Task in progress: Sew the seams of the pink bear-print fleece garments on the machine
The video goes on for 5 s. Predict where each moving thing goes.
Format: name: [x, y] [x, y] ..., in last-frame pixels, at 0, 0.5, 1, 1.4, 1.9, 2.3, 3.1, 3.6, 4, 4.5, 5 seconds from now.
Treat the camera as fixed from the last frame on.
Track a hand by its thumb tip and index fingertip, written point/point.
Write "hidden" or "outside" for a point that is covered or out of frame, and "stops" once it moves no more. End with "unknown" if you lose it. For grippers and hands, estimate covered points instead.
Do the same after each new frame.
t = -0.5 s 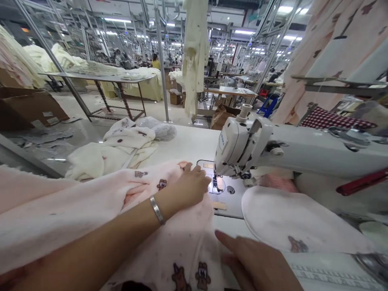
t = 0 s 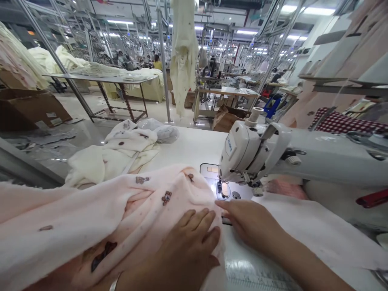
pink bear-print fleece garment: [121, 222] [131, 209] [143, 211] [146, 202] [146, 202] [136, 202] [140, 193] [134, 196] [134, 196] [135, 196] [135, 190]
left hand: [218, 259]/[220, 230] [220, 216]/[222, 197] [222, 220]/[217, 224] [216, 219]/[221, 213] [218, 198]/[217, 194] [210, 187]/[215, 185] [215, 222]/[215, 218] [214, 219]/[210, 221] [211, 222]/[212, 224] [210, 222]/[212, 224] [215, 206]/[218, 188]
right hand: [230, 217]/[219, 214] [239, 189]/[236, 194] [230, 240]/[226, 239] [227, 233]/[221, 230] [225, 213]/[219, 209] [224, 210]/[227, 212] [228, 225]/[220, 220] [223, 224]/[221, 230] [222, 231]/[222, 226] [226, 230]/[222, 230] [224, 213]/[221, 216]

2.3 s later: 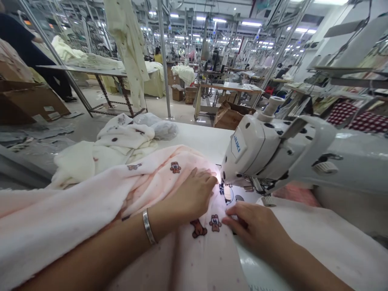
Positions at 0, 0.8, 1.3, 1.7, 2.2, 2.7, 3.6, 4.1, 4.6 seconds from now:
pink bear-print fleece garment: [127, 206] [131, 197] [124, 200] [125, 200] [126, 199] [127, 192] [136, 185] [140, 185] [141, 194]
left hand: [211, 190]/[216, 188] [217, 232]/[217, 227] [215, 229]/[211, 230] [212, 232]/[213, 233] [210, 230]/[213, 232] [217, 211]/[221, 191] [222, 202]/[220, 208] [222, 199]/[220, 203] [205, 218]/[207, 210]
right hand: [226, 217]/[229, 218] [231, 235]/[222, 229] [226, 234]/[223, 239] [224, 241]/[224, 236] [229, 241]/[224, 241] [226, 220]/[223, 223] [233, 206]/[228, 209] [237, 201]/[231, 195] [238, 206]/[230, 200]

